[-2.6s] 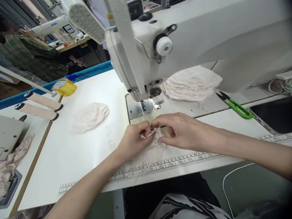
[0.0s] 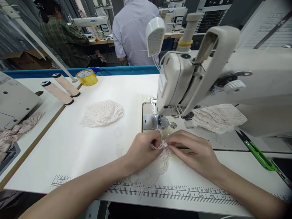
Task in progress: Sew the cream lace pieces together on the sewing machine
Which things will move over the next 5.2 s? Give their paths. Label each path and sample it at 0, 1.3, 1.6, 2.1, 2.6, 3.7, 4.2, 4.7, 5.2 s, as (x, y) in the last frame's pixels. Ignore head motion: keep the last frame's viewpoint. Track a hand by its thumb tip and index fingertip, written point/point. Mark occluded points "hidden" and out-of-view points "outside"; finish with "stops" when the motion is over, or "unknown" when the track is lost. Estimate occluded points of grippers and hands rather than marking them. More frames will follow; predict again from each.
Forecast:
cream lace piece: (153, 167) (151, 168) (157, 161) (157, 162) (160, 151) (161, 138) (161, 137) stops
left hand: (157, 146)/(154, 147) (158, 144)/(166, 144) (155, 143)/(164, 141) (159, 143)/(162, 145) (163, 144)/(162, 127) (163, 141)/(168, 130) (163, 139)/(166, 129) (163, 138)/(166, 128) (163, 137)/(165, 126)
right hand: (173, 144)/(167, 145) (176, 153)/(166, 151) (173, 152)/(167, 154) (171, 152)/(171, 154) (167, 130)/(164, 130) (172, 132)/(168, 130) (172, 131)/(166, 126) (173, 132)/(166, 125) (172, 131)/(165, 123)

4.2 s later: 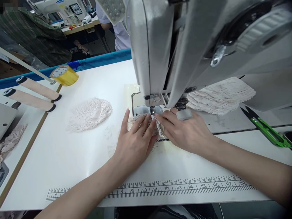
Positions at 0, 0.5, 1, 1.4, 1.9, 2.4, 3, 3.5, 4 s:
cream lace piece: (155, 130) (157, 129) (156, 128) (147, 121) (150, 121) (151, 117) (147, 121) (142, 115) (139, 117)
left hand: (157, 133)/(159, 121) (157, 132)/(158, 120) (156, 130)/(158, 118) (157, 140)/(154, 133) (137, 122)/(148, 123) (153, 120)/(146, 132) (151, 135)/(158, 126) (150, 129)/(157, 120) (158, 139)/(157, 127)
right hand: (167, 122)/(159, 117) (167, 123)/(159, 116) (166, 122)/(158, 114) (165, 126)/(158, 125) (161, 122)/(156, 122) (162, 116)/(157, 117) (165, 125)/(160, 128) (166, 119)/(159, 122) (160, 127)/(157, 125)

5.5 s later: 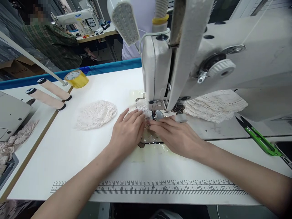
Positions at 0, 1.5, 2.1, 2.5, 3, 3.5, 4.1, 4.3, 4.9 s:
cream lace piece: (143, 116) (161, 124) (162, 119) (162, 119) (162, 117) stops
left hand: (146, 123)/(147, 116) (149, 133)/(160, 126) (149, 132)/(158, 126) (150, 133)/(156, 131) (150, 130)/(155, 127) (149, 129)/(154, 125) (147, 127)/(153, 121) (147, 127)/(152, 121) (147, 123)/(152, 115)
right hand: (160, 129)/(153, 128) (168, 124)/(161, 119) (169, 128)/(159, 128) (168, 129)/(159, 131) (169, 127)/(159, 127) (168, 127)/(159, 127) (169, 126)/(159, 125) (168, 126)/(158, 124) (167, 124)/(158, 121)

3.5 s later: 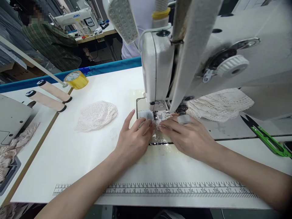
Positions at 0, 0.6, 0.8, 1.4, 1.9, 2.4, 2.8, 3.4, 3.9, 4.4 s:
cream lace piece: (163, 117) (164, 116) (164, 115) (163, 116) (165, 118) (148, 167) (100, 162) (94, 115) (96, 116) (96, 116)
left hand: (150, 130)/(155, 126) (148, 128)/(154, 121) (148, 128)/(154, 121) (148, 124)/(153, 115) (156, 135)/(160, 125) (157, 155)/(143, 159) (76, 153)/(78, 155) (81, 125)/(81, 126) (96, 134)/(101, 120) (123, 145)/(132, 134)
right hand: (170, 127)/(161, 127) (170, 127)/(160, 125) (170, 127)/(159, 125) (169, 124)/(159, 121) (168, 131)/(163, 132) (158, 155)/(153, 152) (100, 150)/(108, 151) (108, 116)/(103, 116) (114, 134)/(107, 125) (212, 120)/(199, 118)

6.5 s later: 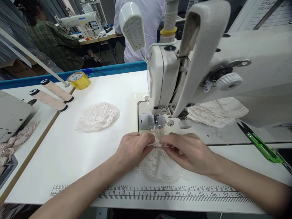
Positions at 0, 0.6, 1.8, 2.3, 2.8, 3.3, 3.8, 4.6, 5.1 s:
cream lace piece: (160, 162) (160, 162) (164, 159) (163, 150) (163, 144) (164, 143) (163, 139) (162, 129) (163, 126)
left hand: (153, 141)/(153, 143) (153, 143)/(155, 143) (157, 148)/(160, 140) (157, 143)/(162, 132) (159, 142)/(160, 129) (159, 141)/(160, 128) (158, 142)/(159, 129) (152, 136)/(157, 134) (157, 131)/(149, 142)
right hand: (168, 144)/(162, 145) (171, 150)/(162, 154) (160, 132)/(151, 124) (168, 134)/(162, 126) (167, 130)/(162, 122) (167, 129)/(163, 122) (172, 128)/(166, 125) (170, 136)/(163, 133) (172, 128)/(166, 131)

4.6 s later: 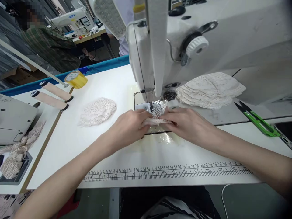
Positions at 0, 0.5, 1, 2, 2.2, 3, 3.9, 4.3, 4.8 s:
cream lace piece: (156, 116) (157, 112) (157, 120) (155, 113) (155, 110) (155, 109) (154, 114) (153, 114) (150, 107)
left hand: (148, 123)/(153, 121) (152, 118)/(145, 129) (151, 133)/(158, 125) (148, 119)/(155, 115) (149, 114)/(153, 119) (144, 115)/(151, 113) (150, 120)/(154, 119) (149, 127)/(157, 121) (149, 120)/(155, 114)
right hand: (164, 121)/(159, 120) (166, 113)/(162, 117) (170, 120)/(160, 126) (164, 113)/(157, 115) (158, 113)/(160, 118) (161, 108)/(157, 112) (160, 117)/(156, 119) (161, 119)/(156, 121) (162, 114)/(156, 116)

